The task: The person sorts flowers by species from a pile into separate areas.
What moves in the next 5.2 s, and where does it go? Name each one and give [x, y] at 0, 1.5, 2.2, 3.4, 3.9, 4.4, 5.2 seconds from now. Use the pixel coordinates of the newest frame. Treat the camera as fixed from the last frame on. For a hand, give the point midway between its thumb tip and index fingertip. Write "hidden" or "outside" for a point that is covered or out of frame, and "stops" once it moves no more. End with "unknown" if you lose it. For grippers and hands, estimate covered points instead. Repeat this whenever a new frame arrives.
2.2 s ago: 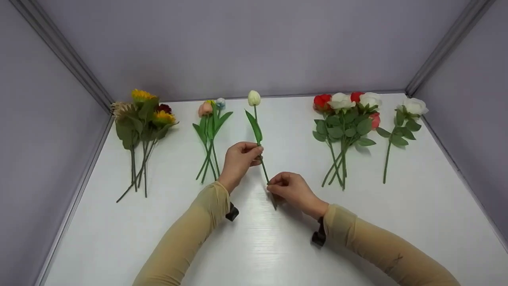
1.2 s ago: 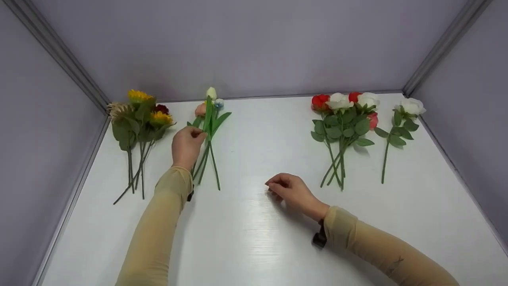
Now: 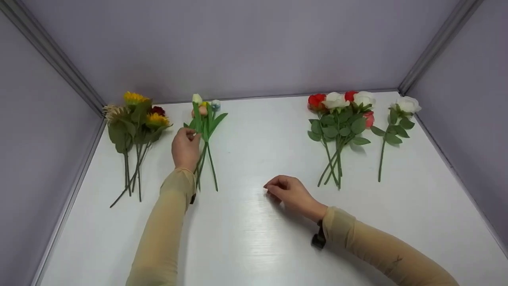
white tulip: [198, 137] [194, 143] [189, 145] stops
white rose: [387, 133] [387, 133] [387, 133] [390, 134] [389, 135] [394, 131] [283, 142]
left hand: [200, 132] [205, 142] [224, 133] [346, 218] [344, 220] [330, 192] [285, 151]
right hand: [267, 186] [268, 186] [304, 151] [384, 150] [381, 156] [380, 148] [285, 171]

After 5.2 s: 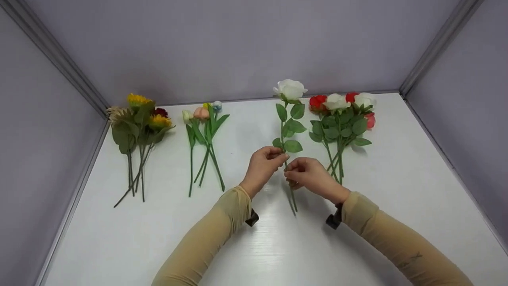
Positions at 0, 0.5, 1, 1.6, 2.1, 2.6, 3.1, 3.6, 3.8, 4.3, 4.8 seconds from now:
white rose: [284, 143] [273, 138] [268, 138] [262, 138] stops
white rose: [339, 136] [339, 136] [339, 136] [339, 136] [339, 136] [339, 136] [339, 136] [367, 139] [369, 138] [368, 129] [321, 120]
white rose: [348, 135] [348, 135] [348, 135] [348, 135] [348, 135] [348, 135] [351, 127] [381, 131] [385, 130] [384, 137] [384, 137]
pink rose: [353, 141] [353, 141] [353, 141] [353, 141] [353, 141] [353, 141] [366, 126] [394, 134] [399, 134] [389, 145] [389, 145]
red rose with few leaves: [344, 127] [344, 127] [344, 127] [344, 127] [344, 127] [344, 127] [344, 125] [372, 127] [375, 128] [375, 133] [375, 133]
left hand: [287, 152] [278, 150] [274, 152] [265, 150] [264, 150] [271, 144] [316, 188] [330, 203] [332, 204] [324, 194] [305, 168]
right hand: [286, 172] [279, 187] [275, 186] [279, 183] [288, 181] [308, 162] [337, 138] [369, 141] [372, 142] [363, 129] [320, 124]

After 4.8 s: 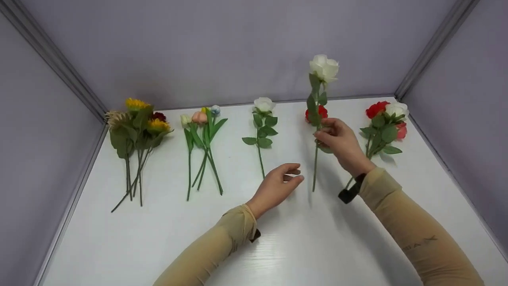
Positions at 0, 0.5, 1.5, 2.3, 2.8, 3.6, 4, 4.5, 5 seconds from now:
white rose: [318, 123] [288, 136] [284, 136] [252, 140] [255, 142] stops
left hand: [303, 171] [292, 182] [286, 181] [258, 166] [260, 169] [282, 165] [327, 195] [344, 213] [336, 201]
right hand: [317, 127] [289, 142] [282, 148] [293, 149] [299, 154] [345, 142] [372, 151] [370, 152] [377, 144]

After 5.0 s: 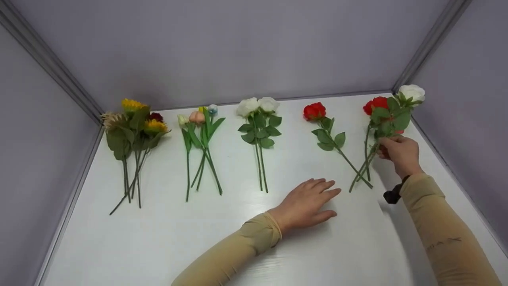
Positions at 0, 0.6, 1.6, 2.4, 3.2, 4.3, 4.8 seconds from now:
white rose: [381, 138] [314, 132] [296, 138] [282, 136] [271, 140] stops
pink rose: [392, 134] [392, 134] [392, 134] [392, 134] [392, 134] [377, 149] [377, 150]
left hand: [336, 198] [303, 175] [291, 190] [283, 186] [270, 183] [318, 197] [325, 205]
right hand: [376, 140] [310, 143] [291, 156] [283, 150] [275, 150] [367, 141] [367, 150]

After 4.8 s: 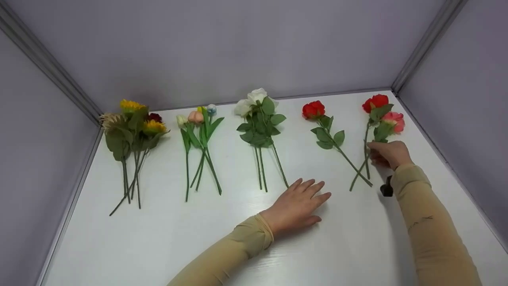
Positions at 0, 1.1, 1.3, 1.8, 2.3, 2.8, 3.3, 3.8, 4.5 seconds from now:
pink rose: [375, 148] [327, 136] [304, 134] [273, 137] [273, 137] [290, 129] [285, 137] [282, 140] [284, 136]
left hand: [325, 204] [305, 179] [293, 180] [280, 184] [282, 183] [280, 185] [280, 187] [281, 189] [294, 187]
right hand: [367, 148] [324, 137] [300, 141] [275, 149] [277, 148] [290, 132] [285, 140] [281, 143] [313, 131]

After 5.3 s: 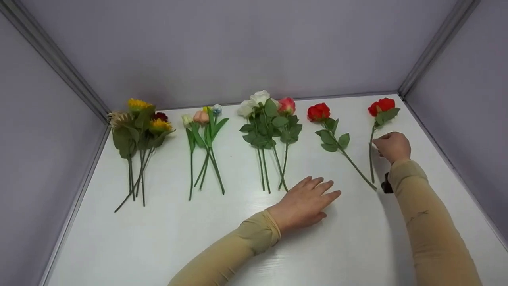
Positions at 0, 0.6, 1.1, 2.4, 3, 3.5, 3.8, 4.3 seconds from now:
red rose with few leaves: [372, 136] [372, 138] [362, 125] [275, 138] stops
right hand: [374, 141] [369, 148] [356, 130] [274, 150] [276, 134] [297, 138] [309, 138] [336, 134]

